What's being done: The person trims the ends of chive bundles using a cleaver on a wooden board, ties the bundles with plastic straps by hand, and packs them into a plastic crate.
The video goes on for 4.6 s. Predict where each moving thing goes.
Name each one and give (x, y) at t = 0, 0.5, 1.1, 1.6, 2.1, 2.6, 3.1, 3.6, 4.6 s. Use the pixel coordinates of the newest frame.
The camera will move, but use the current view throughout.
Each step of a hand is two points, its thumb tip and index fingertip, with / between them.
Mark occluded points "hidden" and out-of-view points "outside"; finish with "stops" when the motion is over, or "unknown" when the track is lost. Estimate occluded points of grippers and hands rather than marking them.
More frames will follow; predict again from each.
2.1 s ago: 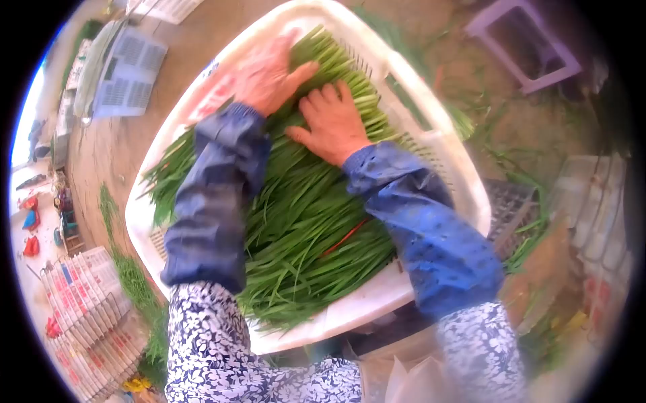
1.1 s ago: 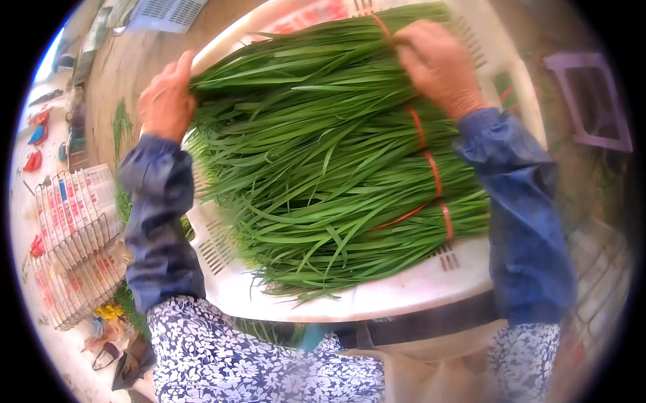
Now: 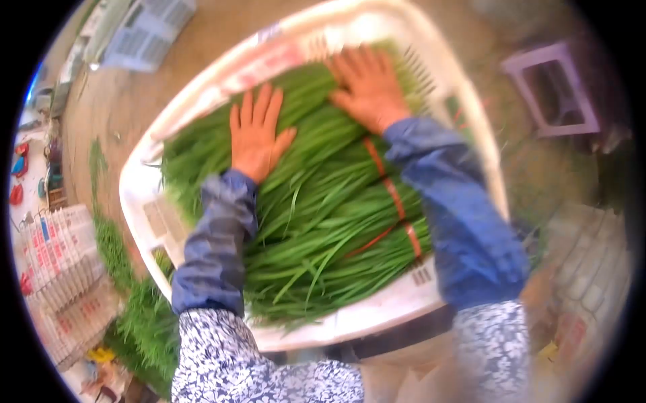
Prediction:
left hand: (290, 129)/(278, 90) (286, 126)/(268, 87) (309, 209)/(298, 169) (232, 145)/(213, 128) (215, 155)/(209, 149) (233, 191)/(226, 186) (146, 234)/(140, 216) (316, 240)/(317, 204) (424, 164)/(430, 116)
right hand: (331, 94)/(332, 56) (331, 107)/(334, 63) (309, 272)/(295, 227) (323, 288)/(298, 246) (390, 279)/(386, 255) (396, 274)/(393, 252) (415, 267)/(413, 245) (532, 386)/(543, 379) (461, 390)/(467, 393)

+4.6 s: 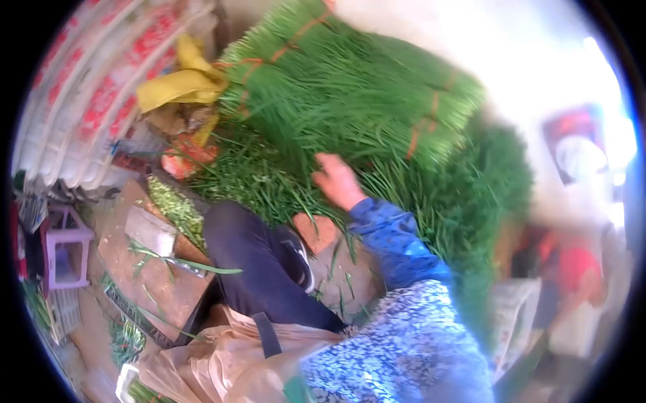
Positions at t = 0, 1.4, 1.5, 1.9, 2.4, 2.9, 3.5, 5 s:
chive bundle with long red strap: hidden hidden (69, 324) (132, 315) (135, 294) (136, 291) (137, 289) (128, 278)
steel cleaver: (153, 235) (153, 235) (153, 235) (131, 196) (139, 223) (139, 229) (130, 220) (135, 213)
right hand: (319, 163)/(325, 142) (121, 261)/(96, 236) (165, 249)/(145, 230) (170, 222)/(167, 208) (165, 245)/(168, 236) (166, 252)/(167, 241) (152, 237)/(156, 228) (152, 221)/(156, 215)

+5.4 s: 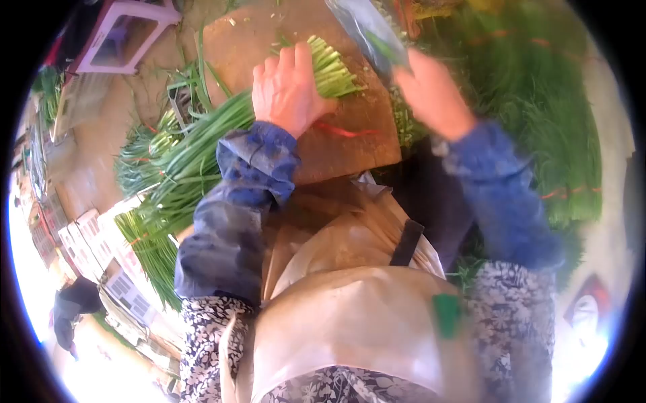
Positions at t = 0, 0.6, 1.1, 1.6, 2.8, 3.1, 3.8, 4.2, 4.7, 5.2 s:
chive bundle with long red strap: (245, 116) (232, 119) (219, 135) (210, 147) (219, 137) (216, 146) (221, 140) (219, 139) (222, 133) (39, 274)
steel cleaver: (371, 35) (357, 31) (330, 27) (330, 27) (330, 27) (330, 27) (330, 27) (330, 27) (330, 27) hidden
left hand: (327, 97)/(308, 49) (323, 101)/(288, 37) (297, 123)/(262, 75) (296, 113)/(270, 84) (299, 98)/(262, 73) (302, 107)/(259, 78) (297, 118)/(257, 70) (296, 121)/(259, 69) (289, 119)/(258, 68) unknown
right hand: (391, 67)/(399, 66) (379, 71)/(382, 59) (318, 78)/(320, 68) (288, 66)/(281, 61) (325, 43)/(314, 26) (335, 24)/(331, 18) (322, 104)/(323, 115) (362, 64)/(374, 48) (371, 35)/(378, 33) unknown

